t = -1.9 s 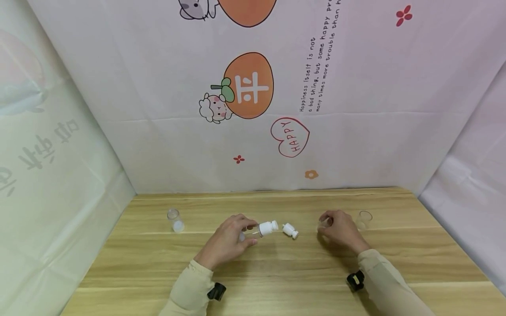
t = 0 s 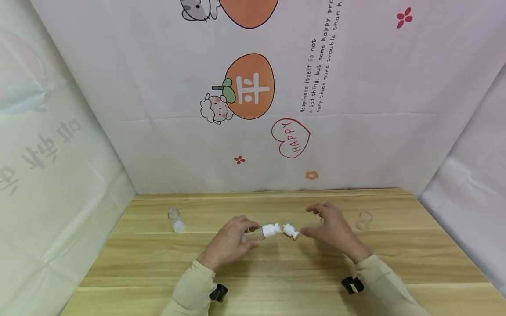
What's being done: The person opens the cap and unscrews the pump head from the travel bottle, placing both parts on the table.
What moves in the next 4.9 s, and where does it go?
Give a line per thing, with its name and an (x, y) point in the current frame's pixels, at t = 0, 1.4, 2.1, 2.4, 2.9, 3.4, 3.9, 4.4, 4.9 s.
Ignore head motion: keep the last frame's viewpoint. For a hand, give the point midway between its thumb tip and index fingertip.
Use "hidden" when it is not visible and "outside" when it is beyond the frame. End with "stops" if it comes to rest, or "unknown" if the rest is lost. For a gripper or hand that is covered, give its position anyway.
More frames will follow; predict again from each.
right hand: (308, 220) (280, 236) stops

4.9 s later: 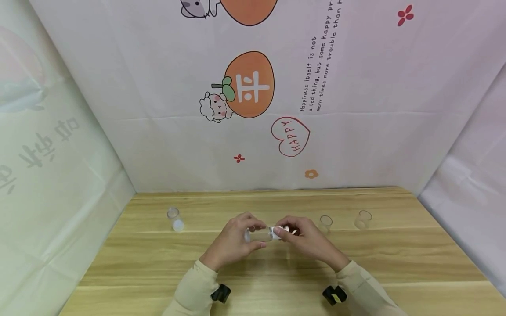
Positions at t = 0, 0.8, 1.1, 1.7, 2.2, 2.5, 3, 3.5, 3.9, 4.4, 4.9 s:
clear travel bottle: (257, 235) (256, 236) (257, 235) (258, 235) (258, 236) (257, 236) (256, 236) (256, 235) (254, 235) (245, 232) (237, 229)
left hand: (271, 237) (271, 238) (271, 236) (271, 237) (271, 239) (271, 239) (271, 238) (270, 238) (266, 236) (256, 233) (248, 229)
right hand: (278, 231) (278, 230) (280, 230) (278, 232) (278, 235) (278, 233) (278, 229) (280, 233) (282, 231) (282, 232) (269, 238)

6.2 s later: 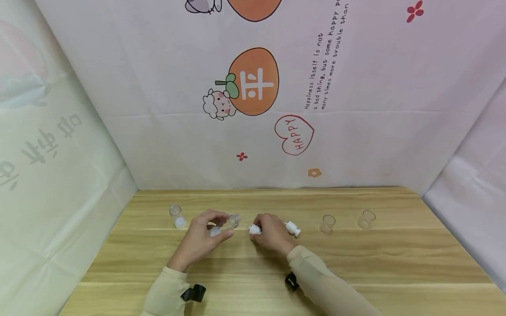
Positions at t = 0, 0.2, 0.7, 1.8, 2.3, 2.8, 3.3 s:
clear travel bottle: (225, 226) (224, 226) (225, 227) (211, 219) stops
left hand: (237, 225) (237, 225) (237, 226) (219, 212) (215, 213) stops
right hand: (258, 232) (258, 232) (257, 231) (270, 233) (276, 237) stops

